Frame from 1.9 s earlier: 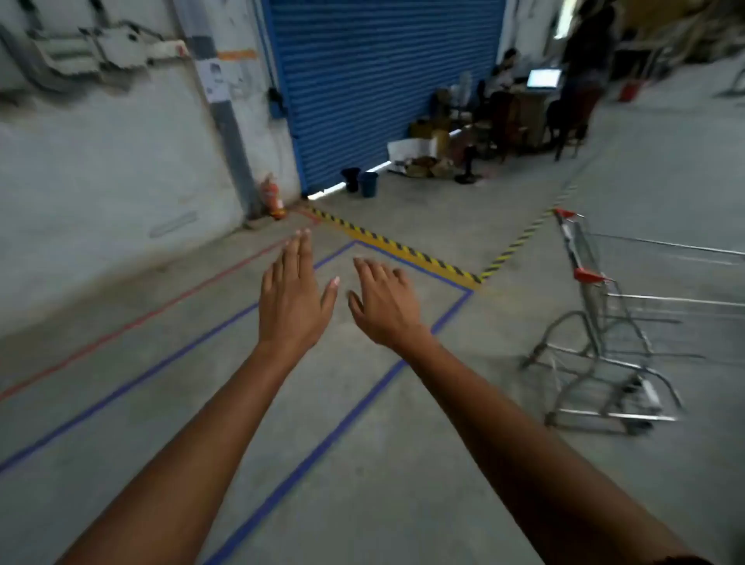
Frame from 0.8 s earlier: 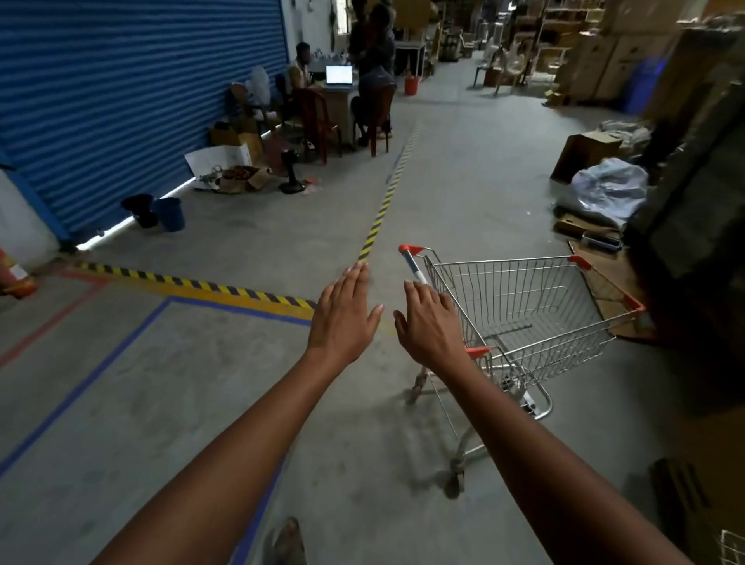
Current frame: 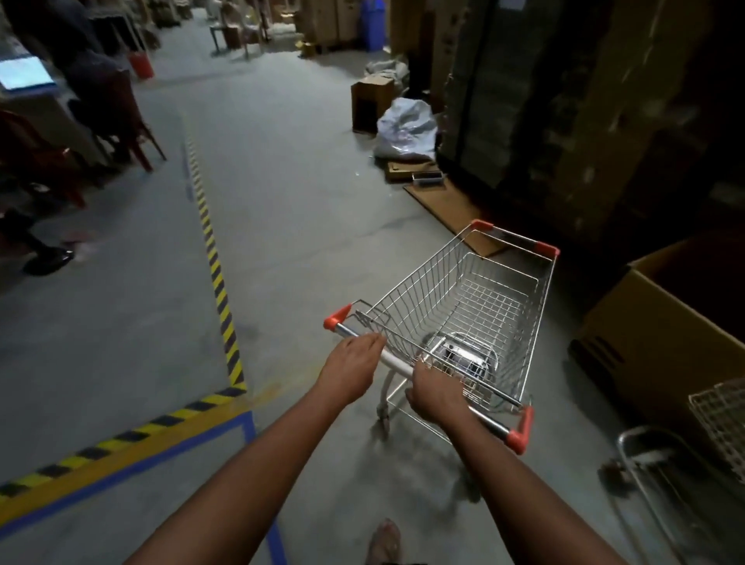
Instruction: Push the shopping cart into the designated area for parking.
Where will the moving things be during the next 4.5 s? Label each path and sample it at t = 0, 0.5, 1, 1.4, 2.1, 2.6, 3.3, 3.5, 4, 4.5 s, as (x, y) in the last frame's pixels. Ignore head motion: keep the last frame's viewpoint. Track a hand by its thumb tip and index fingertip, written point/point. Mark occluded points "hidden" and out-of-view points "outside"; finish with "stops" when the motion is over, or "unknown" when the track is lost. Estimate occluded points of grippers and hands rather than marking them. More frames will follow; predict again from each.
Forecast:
wire shopping cart with red corners: (460, 320) (462, 319) (458, 321) (450, 320) (396, 366) (370, 415) (347, 491) (304, 506) outside outside
left hand: (368, 365)/(383, 334) (371, 352)/(371, 350) (368, 358)/(365, 352) (373, 377)/(367, 371) (408, 515)/(392, 510) outside (502, 509)/(491, 526) (452, 493)/(443, 514) (307, 515)/(299, 542) (201, 516)/(189, 542)
right hand: (409, 383)/(416, 370) (407, 380)/(420, 379) (405, 383)/(419, 386) (412, 400)/(422, 395) (459, 490)/(464, 474) (505, 519)/(493, 495) (469, 435)/(455, 424) (417, 428)/(405, 419) (278, 451)/(263, 448) (129, 445)/(111, 451)

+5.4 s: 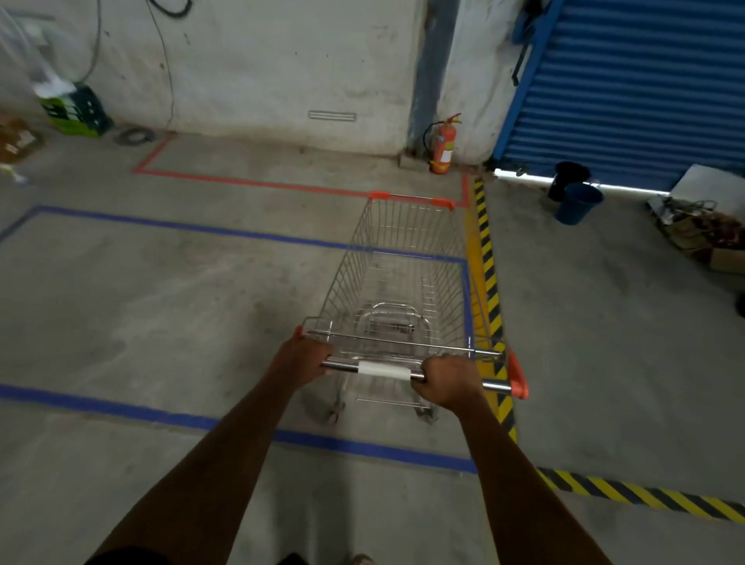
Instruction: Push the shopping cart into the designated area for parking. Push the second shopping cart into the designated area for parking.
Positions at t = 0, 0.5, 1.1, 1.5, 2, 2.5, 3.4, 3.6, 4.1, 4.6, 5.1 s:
wire shopping cart with red corners: (402, 291) (413, 282) (423, 274) (443, 287) stops
left hand: (331, 367)/(327, 357) (328, 310)/(331, 299) (341, 318)/(340, 303) (295, 365)/(292, 352) outside outside unknown
right hand: (414, 376)/(434, 372) (414, 342)/(430, 334) (406, 328)/(416, 320) (349, 354)/(344, 339) (89, 518)/(77, 518) outside unknown

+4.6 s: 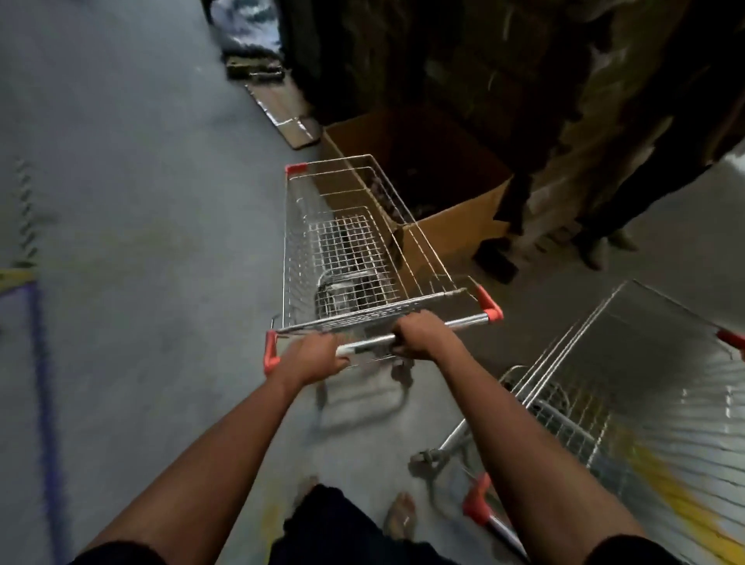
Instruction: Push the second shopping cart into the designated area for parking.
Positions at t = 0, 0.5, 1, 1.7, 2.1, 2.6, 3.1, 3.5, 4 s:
wire shopping cart missing one red corner: (355, 262) (324, 296) (266, 376) (156, 376) (75, 362) outside outside outside outside
left hand: (347, 360)/(341, 350) (311, 449)/(303, 439) outside (219, 503)/(208, 500) (139, 449)/(133, 455) (55, 406)/(53, 413) outside outside outside
right hand: (392, 348)/(398, 335) (371, 431)/(387, 423) (366, 526)/(380, 501) (256, 428)/(266, 414) (171, 379)/(183, 369) (90, 339)/(98, 330) outside outside outside

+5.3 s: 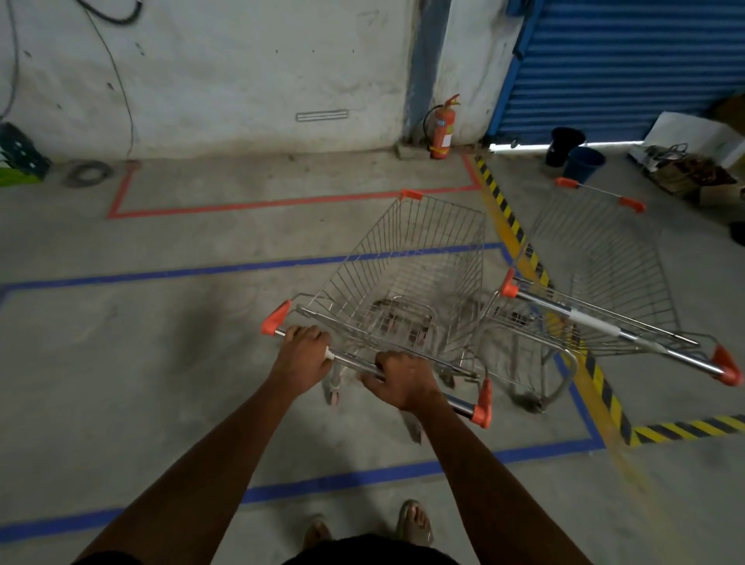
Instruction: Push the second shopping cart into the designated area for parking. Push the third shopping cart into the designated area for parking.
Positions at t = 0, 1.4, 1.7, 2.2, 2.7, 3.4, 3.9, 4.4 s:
left hand: (329, 357)/(328, 344) outside outside outside outside outside outside outside
right hand: (361, 371)/(381, 373) outside outside outside outside outside outside outside

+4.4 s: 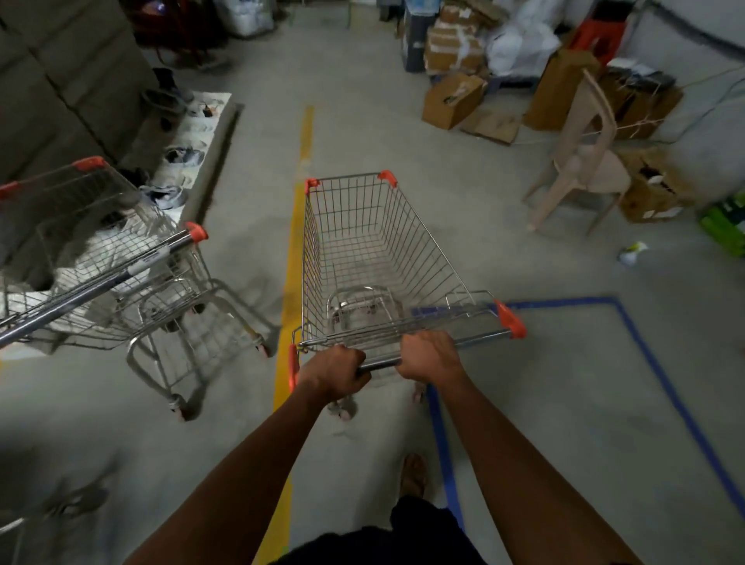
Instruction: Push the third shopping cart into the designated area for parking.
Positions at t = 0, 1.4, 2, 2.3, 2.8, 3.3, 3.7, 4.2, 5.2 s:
wire shopping cart with red corners: (370, 266) outside outside outside outside outside outside outside hidden
left hand: (367, 370)/(355, 368) outside outside outside outside outside outside outside outside
right hand: (404, 358)/(412, 356) outside outside outside outside outside outside outside outside

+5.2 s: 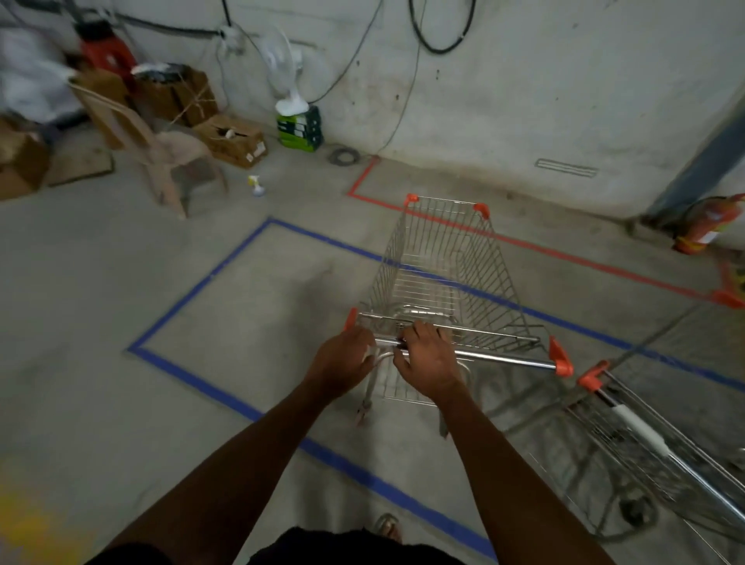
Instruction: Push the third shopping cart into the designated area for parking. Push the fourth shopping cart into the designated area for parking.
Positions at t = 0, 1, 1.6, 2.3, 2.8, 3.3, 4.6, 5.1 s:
wire shopping cart with red corners: (442, 285) (375, 357) stops
left hand: (374, 357)/(371, 347) outside outside outside outside outside outside outside
right hand: (397, 346)/(403, 339) outside outside outside outside outside outside outside

